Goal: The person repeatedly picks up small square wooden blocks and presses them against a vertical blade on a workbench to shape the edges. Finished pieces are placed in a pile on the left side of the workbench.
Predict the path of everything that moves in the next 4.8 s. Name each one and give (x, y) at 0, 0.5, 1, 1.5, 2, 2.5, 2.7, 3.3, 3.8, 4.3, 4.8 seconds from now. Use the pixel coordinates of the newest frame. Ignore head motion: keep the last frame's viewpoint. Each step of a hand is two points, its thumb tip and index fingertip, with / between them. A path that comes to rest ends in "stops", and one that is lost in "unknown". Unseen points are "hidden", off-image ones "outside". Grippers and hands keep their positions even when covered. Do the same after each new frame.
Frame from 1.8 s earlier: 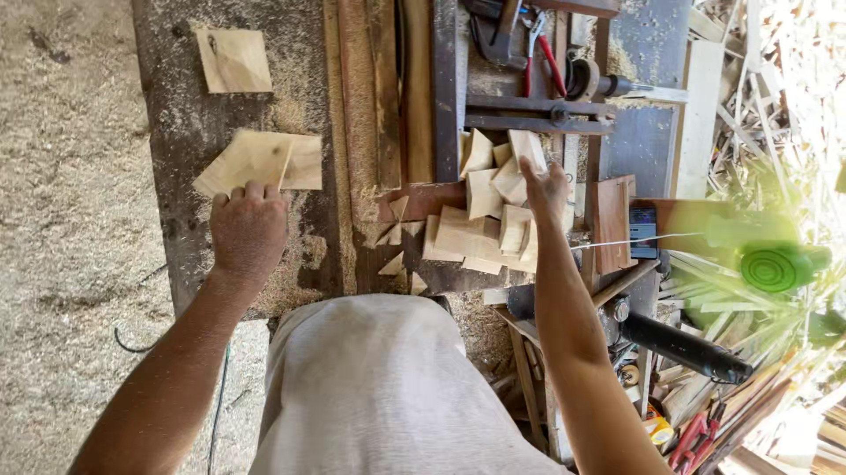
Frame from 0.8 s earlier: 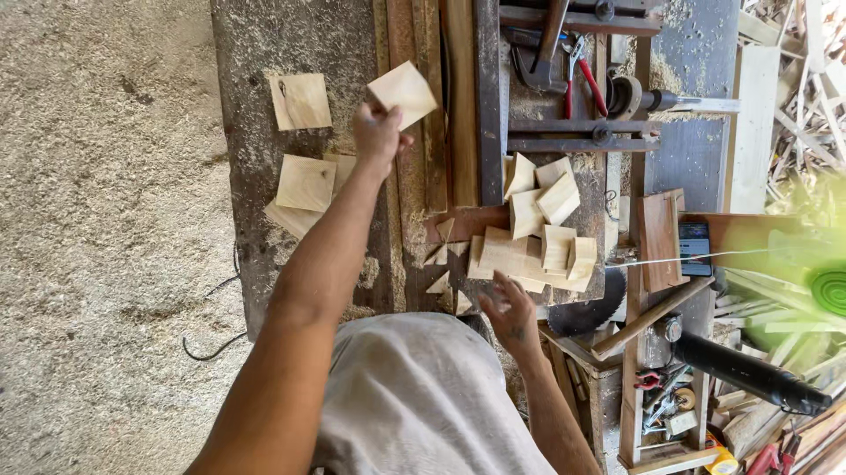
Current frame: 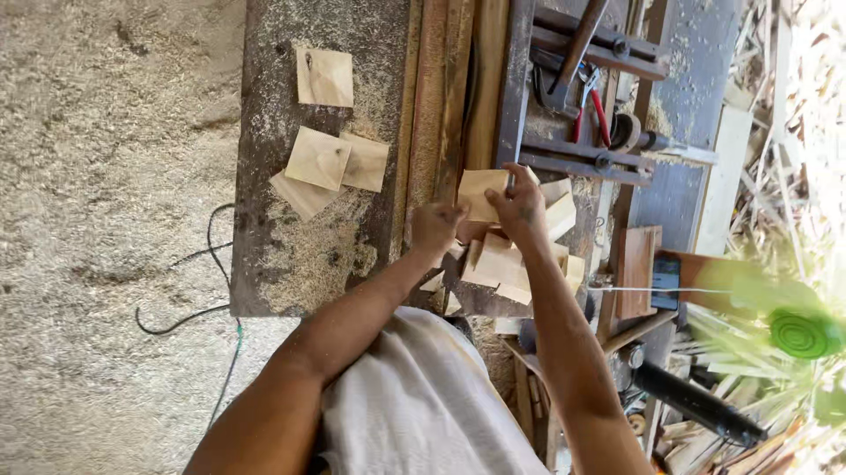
pale square wooden block: (482, 194) (466, 170) (466, 122) (466, 99) (462, 123) (461, 254) (465, 269) (469, 191) (469, 157) (475, 106) (474, 68)
left hand: (467, 206)/(454, 210) (477, 187)/(472, 197) (477, 135)/(474, 137) (488, 119)/(477, 121) (469, 137)/(464, 151) (455, 240)/(456, 215) (460, 262)/(465, 242) (485, 216)/(468, 210) (480, 171)/(476, 185) (489, 118)/(488, 127) (482, 80)/(481, 92)
right hand: (488, 192)/(507, 162) (467, 178)/(480, 144) (471, 124)/(482, 89) (468, 99)/(480, 64) (458, 128)/(473, 92) (478, 240)/(483, 226) (490, 250)/(495, 233) (482, 175)/(483, 174) (476, 161)/(485, 131) (484, 105)/(491, 71) (477, 62)/(487, 27)

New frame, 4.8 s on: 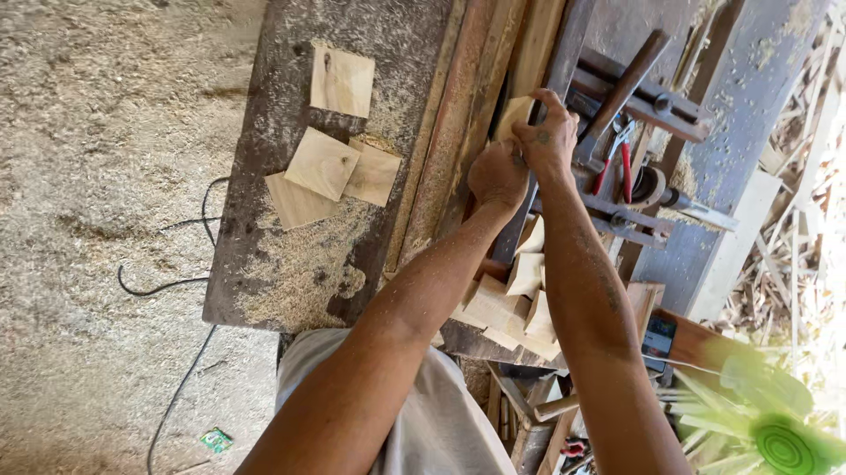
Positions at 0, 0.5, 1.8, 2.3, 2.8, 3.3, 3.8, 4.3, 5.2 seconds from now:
pale square wooden block: (513, 121) (481, 232) (369, 229) stops
square wooden block with dark grain: hidden (563, 256) (493, 250) (490, 230) (497, 181) (510, 145) (483, 251) (457, 299) (461, 170)
left hand: (519, 143)/(515, 153) (460, 269)/(456, 280) (494, 274)/(497, 271) (501, 251)/(491, 261) (503, 202)/(501, 205) (514, 161)/(511, 169) (481, 288)/(472, 260) (453, 300)/(428, 283) (453, 186)/(447, 130)
right hand: (518, 125)/(537, 89) (539, 283)/(566, 270) (501, 266)/(507, 263) (487, 240)/(512, 206) (499, 192)/(522, 156) (508, 157)/(533, 122) (487, 273)/(503, 244) (474, 328)/(474, 311) (500, 322)/(510, 297)

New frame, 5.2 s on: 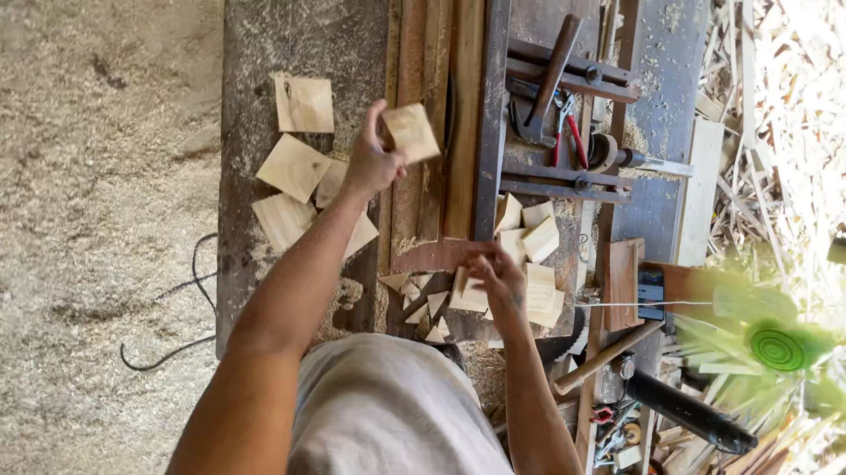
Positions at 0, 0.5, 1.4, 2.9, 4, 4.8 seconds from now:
square wooden block with dark grain: (411, 133) (429, 240) (456, 197) (440, 192) (326, 205) (326, 205)
light square wooden block: hidden hidden hidden (511, 191) (477, 296) (425, 141)
left hand: (407, 149)/(390, 100) (417, 260)/(406, 215) (468, 217)/(462, 224) (438, 217)/(430, 220) (470, 307)/(463, 292) (431, 149)/(413, 147)
right hand: (479, 262)/(484, 242) (478, 284)/(475, 272) (458, 200)/(470, 170) (488, 195)/(511, 170) (490, 294)/(492, 286) (470, 297)/(466, 303)

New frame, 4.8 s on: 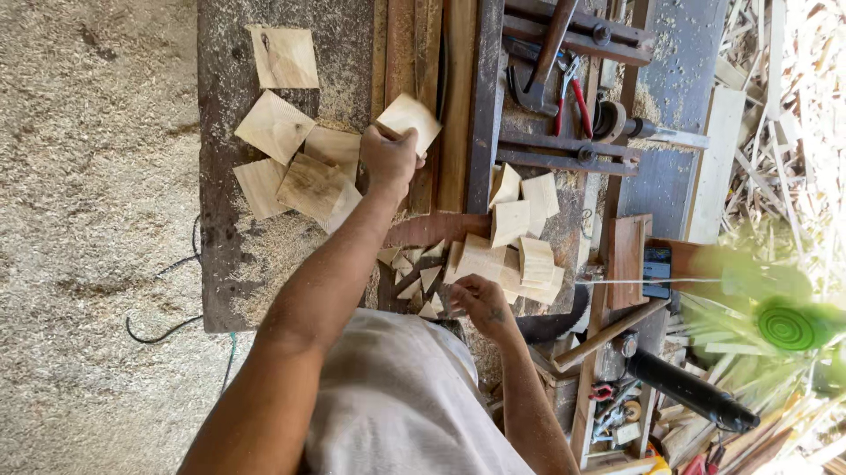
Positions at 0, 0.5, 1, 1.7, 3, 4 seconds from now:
light square wooden block: (408, 124) (419, 134) (437, 281) (445, 206) (441, 99) (410, 178)
left hand: (414, 133)/(397, 131) (425, 139)/(405, 138) (422, 287)/(425, 249) (456, 230)/(450, 229) (453, 114)/(456, 124) (407, 173)/(392, 140)
right hand: (456, 287)/(452, 293) (469, 271)/(466, 271) (468, 276)/(466, 254) (448, 219)/(458, 180) (445, 107)/(458, 66) (463, 253)/(492, 217)

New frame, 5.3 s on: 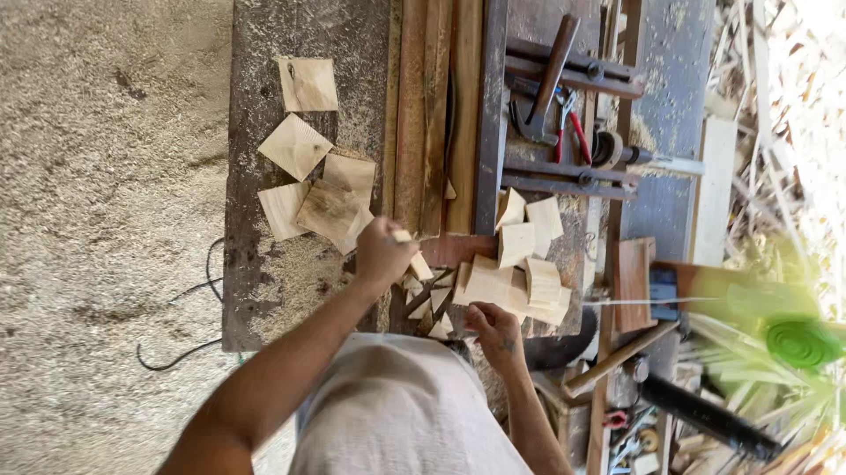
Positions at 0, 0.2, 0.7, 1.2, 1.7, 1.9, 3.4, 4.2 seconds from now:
light square wooden block: (414, 256) (417, 237) (436, 257) (462, 210) (461, 200) (456, 204) (459, 147) (476, 218)
left hand: (409, 242)/(398, 225) (414, 233)/(396, 228) (437, 261)/(415, 256) (469, 245)/(450, 228) (460, 226)/(447, 219) (455, 233)/(443, 216) (450, 141)/(456, 155) (467, 239)/(457, 238)
right hand: (472, 306)/(471, 302) (459, 294)/(449, 295) (458, 287)/(446, 300) (471, 201)/(476, 202) (466, 188)/(467, 181) (457, 213)/(459, 203) (451, 135)/(459, 105) (490, 203)/(507, 187)

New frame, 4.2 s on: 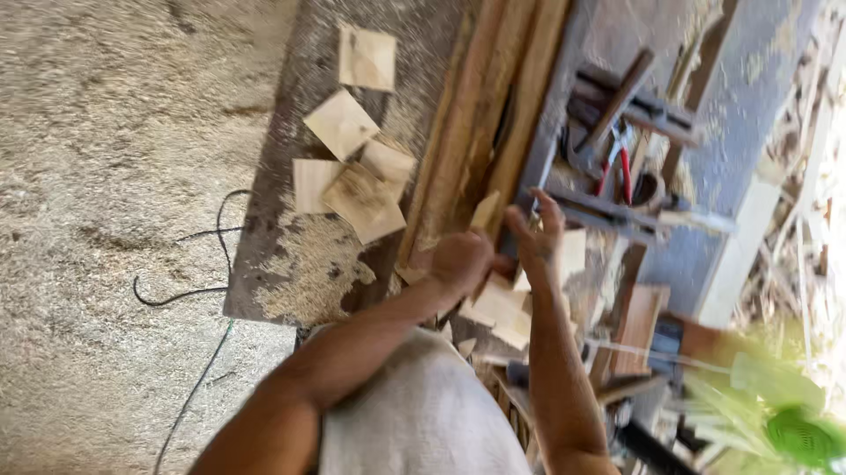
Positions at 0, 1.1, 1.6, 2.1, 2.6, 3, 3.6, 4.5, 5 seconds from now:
light square wooden block: (485, 212) (357, 144) stops
tan square wooden block: hidden (494, 249) (474, 205) (471, 160) (473, 122) (481, 91) (441, 231) (427, 91) (443, 190)
left hand: (478, 244)/(468, 242) (477, 255)/(473, 243) (484, 230)/(463, 215) (483, 181)/(477, 189) (489, 149)/(484, 151) (489, 112)/(489, 124) (438, 252)/(429, 217) (413, 99)/(413, 96) (424, 188)/(425, 165)
right hand: (508, 210)/(528, 193) (507, 255)/(521, 228) (476, 207)/(494, 179) (472, 168)/(490, 136) (476, 130)/(494, 96) (481, 99)/(500, 63) (464, 244)/(467, 217) (496, 252)/(492, 253) (485, 251)/(489, 236)

